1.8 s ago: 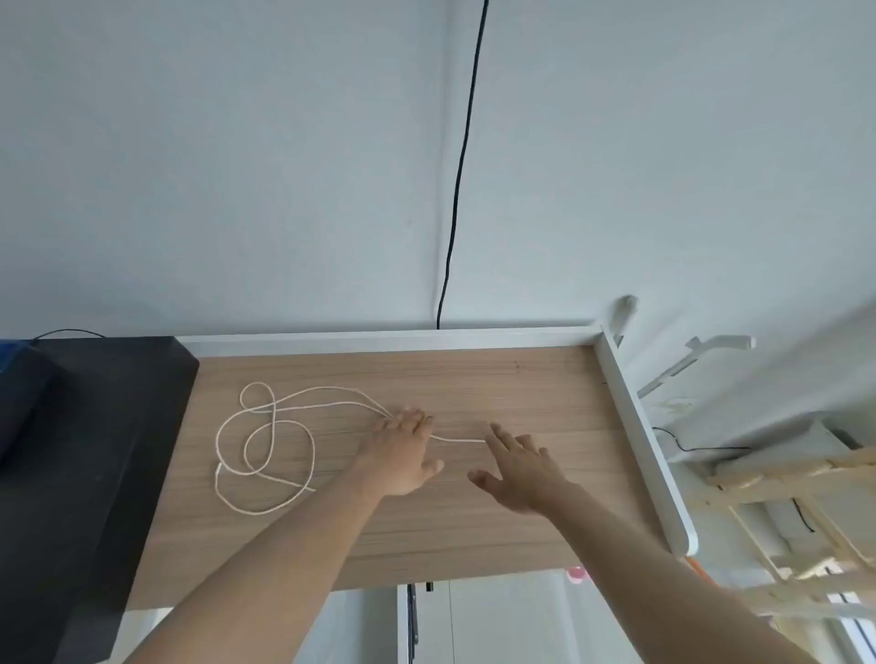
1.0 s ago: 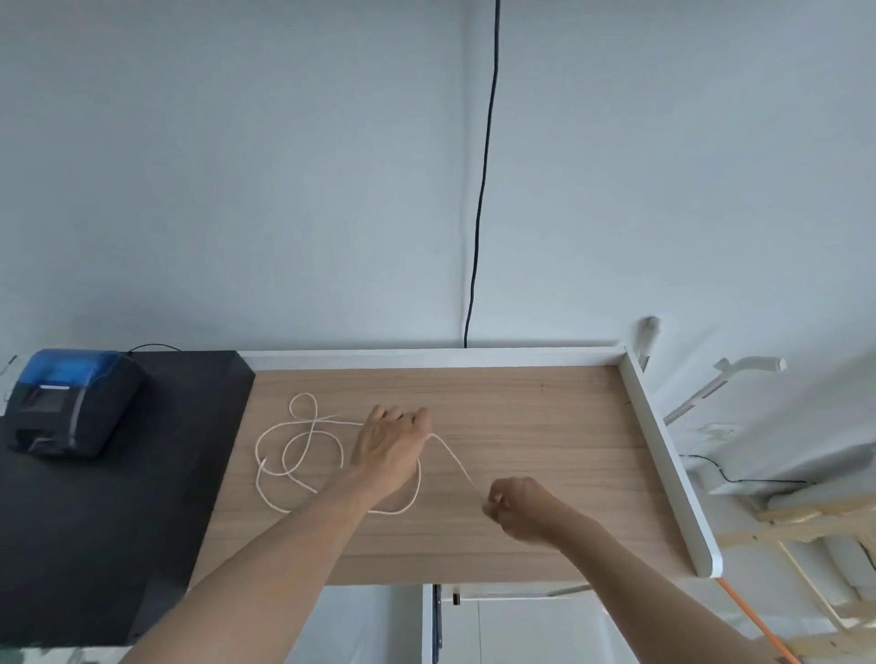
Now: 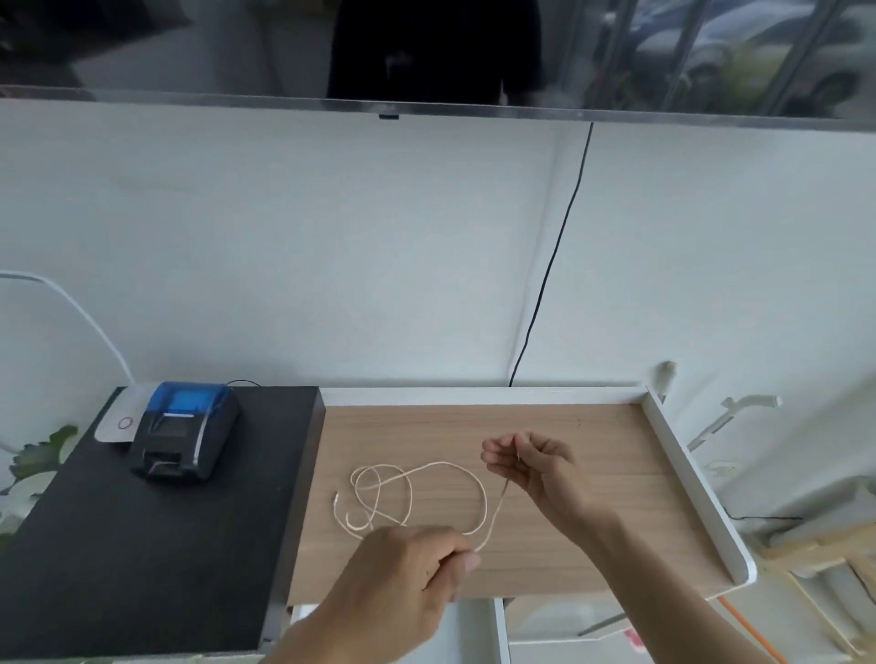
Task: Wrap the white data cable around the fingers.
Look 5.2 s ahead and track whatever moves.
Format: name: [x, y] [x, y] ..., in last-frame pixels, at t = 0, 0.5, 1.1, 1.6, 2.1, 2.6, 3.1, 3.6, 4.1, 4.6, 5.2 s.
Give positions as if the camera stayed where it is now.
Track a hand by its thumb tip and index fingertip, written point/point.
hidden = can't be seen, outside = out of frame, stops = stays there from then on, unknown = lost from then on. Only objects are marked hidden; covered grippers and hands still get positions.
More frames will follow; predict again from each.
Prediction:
white data cable: [418, 500] [374, 509] [394, 531] [415, 566] [472, 513] [443, 543] [456, 485] [440, 548] [476, 489] [464, 484] [456, 512]
left hand: [472, 550]/[464, 569] [380, 409]/[382, 438] [437, 602]/[432, 633] [406, 465]/[410, 496] [461, 622]/[456, 649] [405, 467]/[410, 498] [428, 555]/[424, 597] [409, 504]/[402, 542] [406, 529]/[391, 581] [448, 659]/outside [377, 475]/[380, 509]
right hand: [514, 438]/[496, 447] [437, 495]/[417, 531] [479, 463]/[453, 461] [457, 554]/[433, 593] [485, 469]/[447, 469] [457, 530]/[413, 548] [483, 446]/[415, 458] [477, 473]/[398, 538] [556, 422]/[442, 464] [515, 417]/[448, 445] [538, 437]/[385, 522]

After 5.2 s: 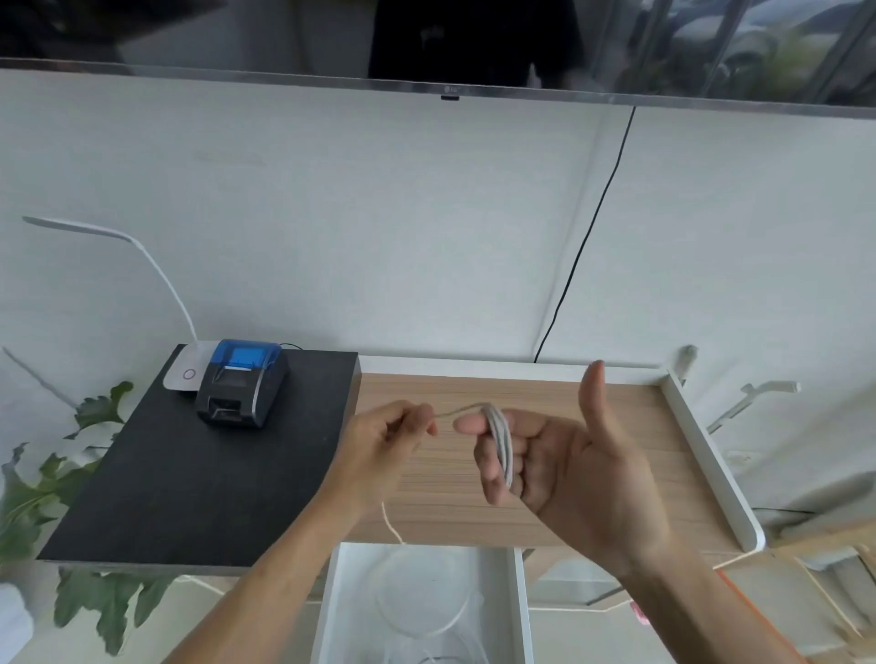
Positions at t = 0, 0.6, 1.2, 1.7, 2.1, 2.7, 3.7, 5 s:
white data cable: [500, 442] [489, 448] [497, 425] [482, 454] [506, 441] [481, 456] [471, 441] [464, 457]
left hand: [434, 406]/[434, 438] [463, 439]/[458, 476] [446, 461]/[442, 501] [448, 428]/[444, 465] [430, 419]/[432, 455] [466, 449]/[461, 487] [473, 500]/[466, 534] [467, 471]/[463, 503]
right hand: [582, 365]/[449, 433] [541, 397]/[455, 432] [595, 353]/[462, 395] [533, 394]/[453, 443] [586, 359]/[454, 432] [539, 411]/[448, 449] [535, 380]/[444, 423] [506, 391]/[435, 461]

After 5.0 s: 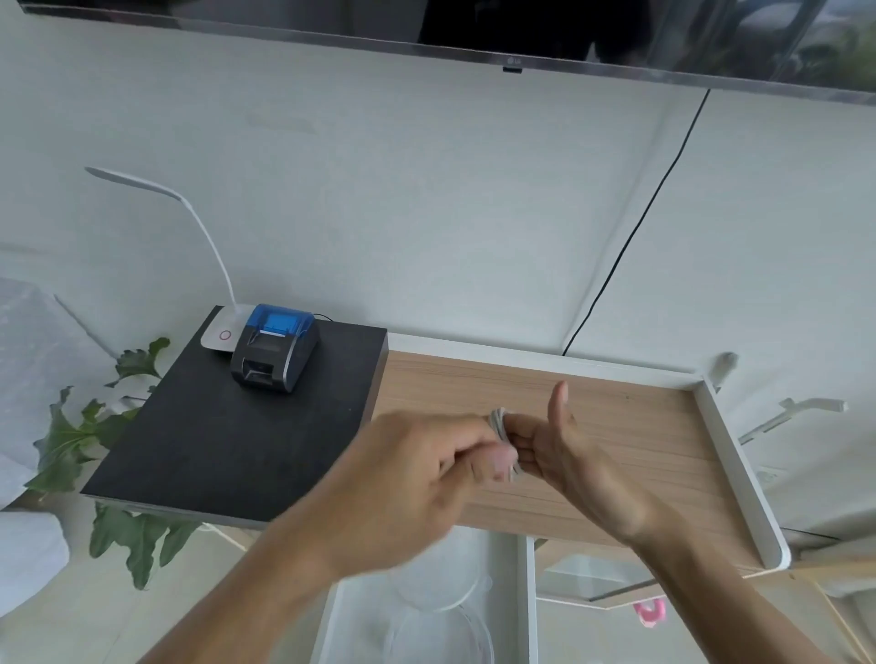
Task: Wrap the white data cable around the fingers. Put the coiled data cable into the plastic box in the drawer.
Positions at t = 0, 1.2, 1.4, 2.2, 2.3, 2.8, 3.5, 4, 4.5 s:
white data cable: [502, 438] [503, 423] [498, 457] [487, 504] [479, 503] [467, 501] [463, 497] [465, 485] [457, 493]
left hand: [510, 450]/[501, 482] [502, 511]/[496, 553] [487, 490]/[474, 514] [457, 446]/[458, 468] [454, 441]/[457, 463] [448, 437]/[455, 458] [452, 449]/[432, 457] [455, 457]/[455, 467] [454, 486]/[441, 444]
right hand: [551, 376]/[467, 440] [568, 362]/[473, 407] [539, 384]/[461, 456] [467, 467]/[439, 504] [464, 466]/[434, 499] [471, 454]/[444, 489] [478, 465]/[462, 487] [479, 461]/[470, 444] [468, 465]/[452, 449]

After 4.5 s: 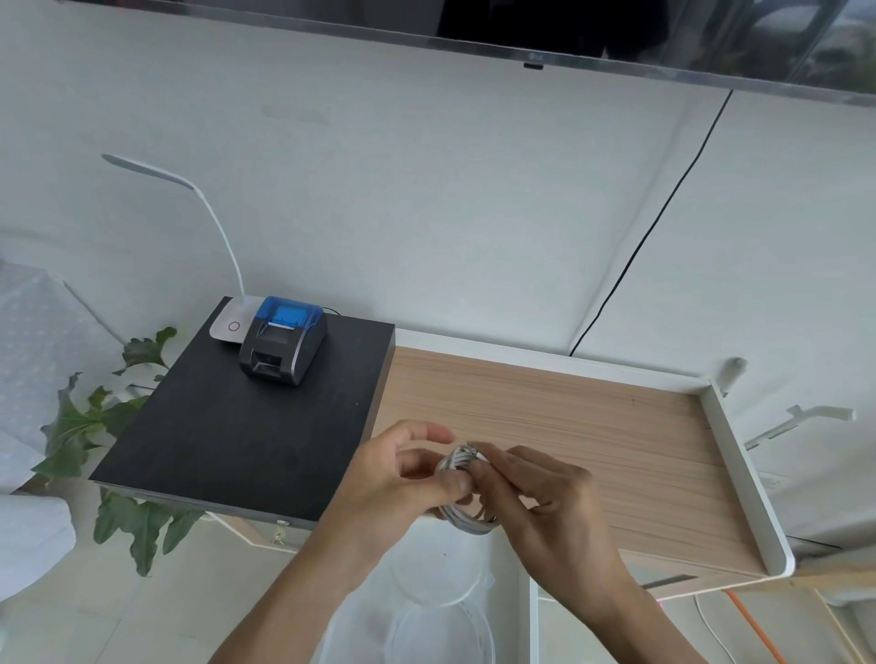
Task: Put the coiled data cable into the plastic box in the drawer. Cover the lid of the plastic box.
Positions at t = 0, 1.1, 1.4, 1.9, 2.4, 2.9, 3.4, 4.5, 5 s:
white data cable: [469, 490] [473, 496] [465, 510] [453, 499] [444, 512] [452, 620] [450, 626] [434, 600] [434, 600]
left hand: [467, 484]/[454, 441] [433, 463]/[460, 463] [455, 490]/[463, 472] [434, 479]/[438, 463] [438, 514]/[437, 477] [432, 640]/[440, 623] [420, 661]/[435, 641] [395, 564]/[379, 551] [398, 562]/[402, 559]
right hand: [482, 463]/[466, 446] [482, 467]/[461, 454] [474, 478]/[452, 460] [466, 473]/[444, 459] [474, 490]/[458, 487] [469, 635]/[456, 634] outside [468, 592]/[476, 595] [460, 581]/[475, 603]

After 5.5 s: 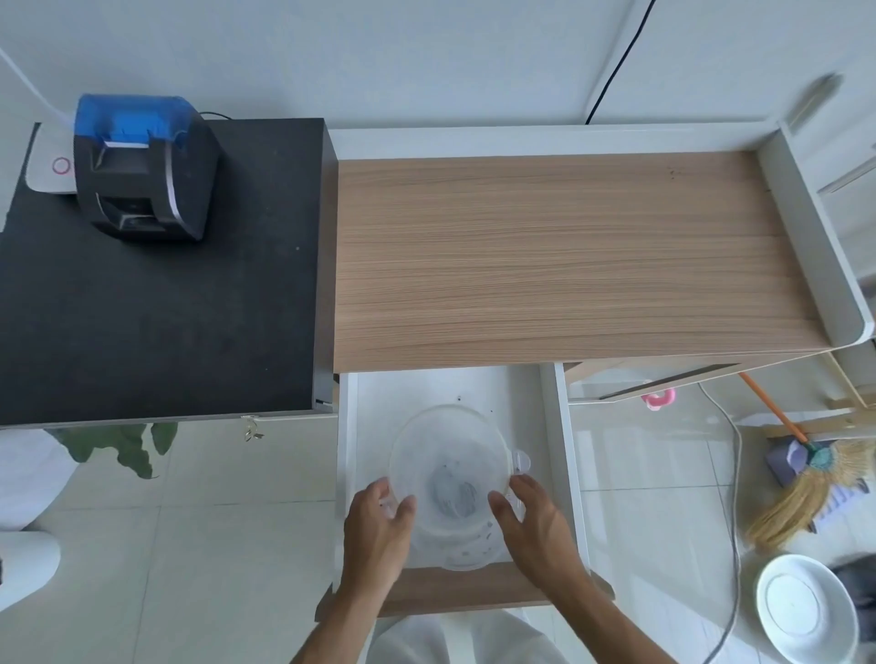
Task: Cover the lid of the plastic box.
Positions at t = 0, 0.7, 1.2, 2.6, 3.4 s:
left hand: [412, 497]/[396, 486] [415, 500]/[407, 539] [416, 485]/[414, 498] [420, 492]/[409, 451] [407, 489]/[451, 410]
right hand: [493, 491]/[496, 483] [512, 497]/[507, 493] [505, 485]/[505, 488] [488, 493]/[509, 446] [495, 491]/[513, 439]

